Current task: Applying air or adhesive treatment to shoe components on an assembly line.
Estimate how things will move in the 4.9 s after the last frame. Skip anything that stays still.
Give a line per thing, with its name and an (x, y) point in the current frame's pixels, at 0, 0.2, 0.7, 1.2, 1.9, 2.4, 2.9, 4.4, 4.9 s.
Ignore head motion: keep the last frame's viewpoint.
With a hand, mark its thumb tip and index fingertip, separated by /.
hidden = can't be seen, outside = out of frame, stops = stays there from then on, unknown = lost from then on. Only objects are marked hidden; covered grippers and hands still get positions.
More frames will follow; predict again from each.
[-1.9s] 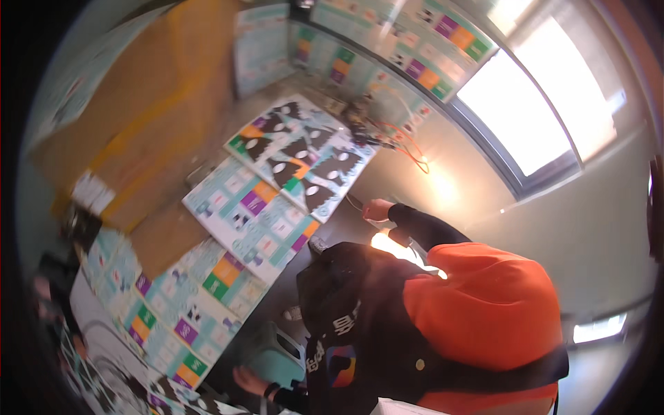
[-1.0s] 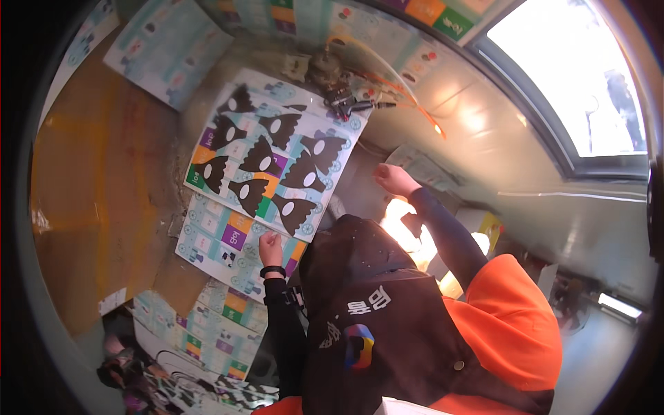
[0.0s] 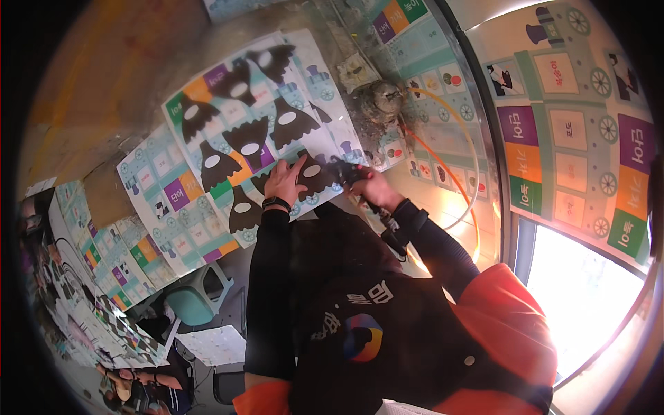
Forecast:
black spray gun with red knobs: (348, 173) (334, 175) (333, 179) (338, 174) (337, 171) (334, 172) (346, 183) (392, 178) (389, 167)
metal glue pot lid with tube: (387, 99) (387, 99) (387, 99) (387, 99) (387, 99) (387, 99) (387, 99) (383, 80) (379, 74)
left hand: (303, 190)/(305, 156) (305, 189)/(303, 155) (301, 190)/(299, 157) (303, 189)/(301, 153) (305, 189)/(304, 153) (308, 190)/(304, 154) (272, 194)/(270, 182) (430, 79)/(432, 66) (434, 72)/(435, 66)
right hand: (352, 187)/(346, 177) (339, 189)/(335, 179) (337, 190)/(332, 180) (344, 184)/(342, 176) (347, 184)/(344, 177) (346, 184)/(342, 174) (349, 204)/(343, 195) (442, 184)/(437, 176) (444, 172)/(437, 160)

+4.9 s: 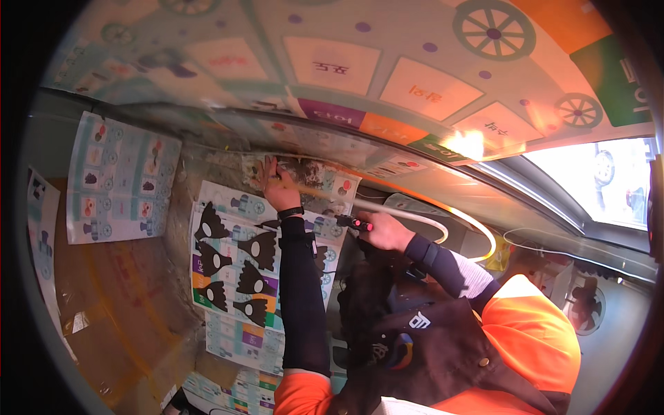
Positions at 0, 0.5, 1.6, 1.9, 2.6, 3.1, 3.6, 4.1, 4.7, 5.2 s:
black spray gun with red knobs: (355, 223) (347, 226) (340, 264) (313, 327) (310, 332) (308, 326) (312, 327) (309, 324) (307, 338) (298, 359)
metal glue pot lid with tube: (275, 174) (246, 194) (301, 181) stops
left hand: (276, 166)/(273, 156) (252, 183)/(250, 172) (293, 256)/(275, 249) (293, 345)/(285, 339) (302, 338)/(292, 329) (303, 338)/(292, 328) unknown
right hand: (367, 230)/(357, 220) (360, 235)/(353, 227) (350, 276)/(341, 270) (321, 337)/(317, 327) (317, 338)/(317, 334) (315, 332)/(311, 323) (319, 333)/(315, 326) (317, 330)/(313, 322) (317, 346)/(312, 339) (305, 365)/(297, 356)

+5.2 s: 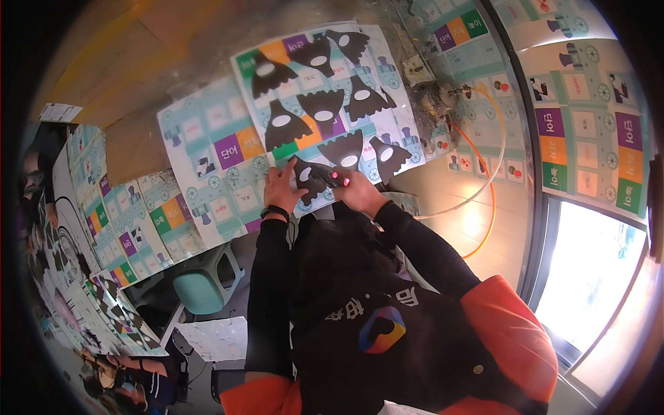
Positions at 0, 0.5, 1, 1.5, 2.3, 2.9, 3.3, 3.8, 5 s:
black spray gun with red knobs: (331, 177) (325, 176) (325, 176) (327, 172) (444, 142) (461, 126) (461, 122) (431, 83) (398, 68)
black scalloped shoe piece with oval hole: (389, 158) (389, 158) (389, 158) (389, 158) (389, 158) (389, 158) (384, 151) (370, 158) (370, 158)
left hand: (303, 191)/(295, 159) (298, 195)/(290, 159) (299, 196)/(291, 158) (298, 197)/(290, 160) (378, 181)/(363, 176) (403, 153)/(395, 150) (400, 151)/(392, 151) (371, 87)/(373, 61) (358, 88)/(364, 58)
right hand: (336, 190)/(330, 175) (330, 188)/(324, 178) (330, 185)/(323, 171) (335, 181)/(332, 173) (442, 157)/(437, 147) (466, 139)/(458, 128) (467, 134)/(459, 124) (435, 95)/(429, 89) (400, 71)/(397, 72)

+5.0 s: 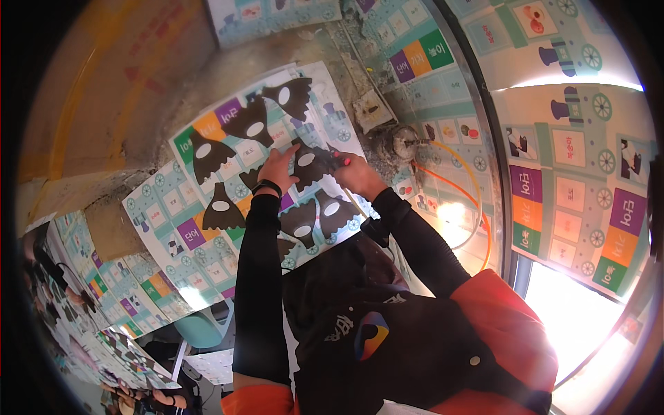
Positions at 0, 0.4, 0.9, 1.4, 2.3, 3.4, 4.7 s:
black spray gun with red knobs: (332, 162) (328, 163) (340, 161) (320, 191) (275, 211) (281, 210) (208, 237)
black scalloped shoe piece with oval hole: (222, 210) (222, 210) (222, 210) (222, 210) (222, 210) (222, 210) (220, 223)
right hand: (334, 168)/(332, 165) (331, 175)/(332, 175) (341, 170)/(339, 166) (326, 212)/(318, 200) (279, 222)/(282, 220) (288, 224)/(287, 218) (212, 248)/(212, 240)

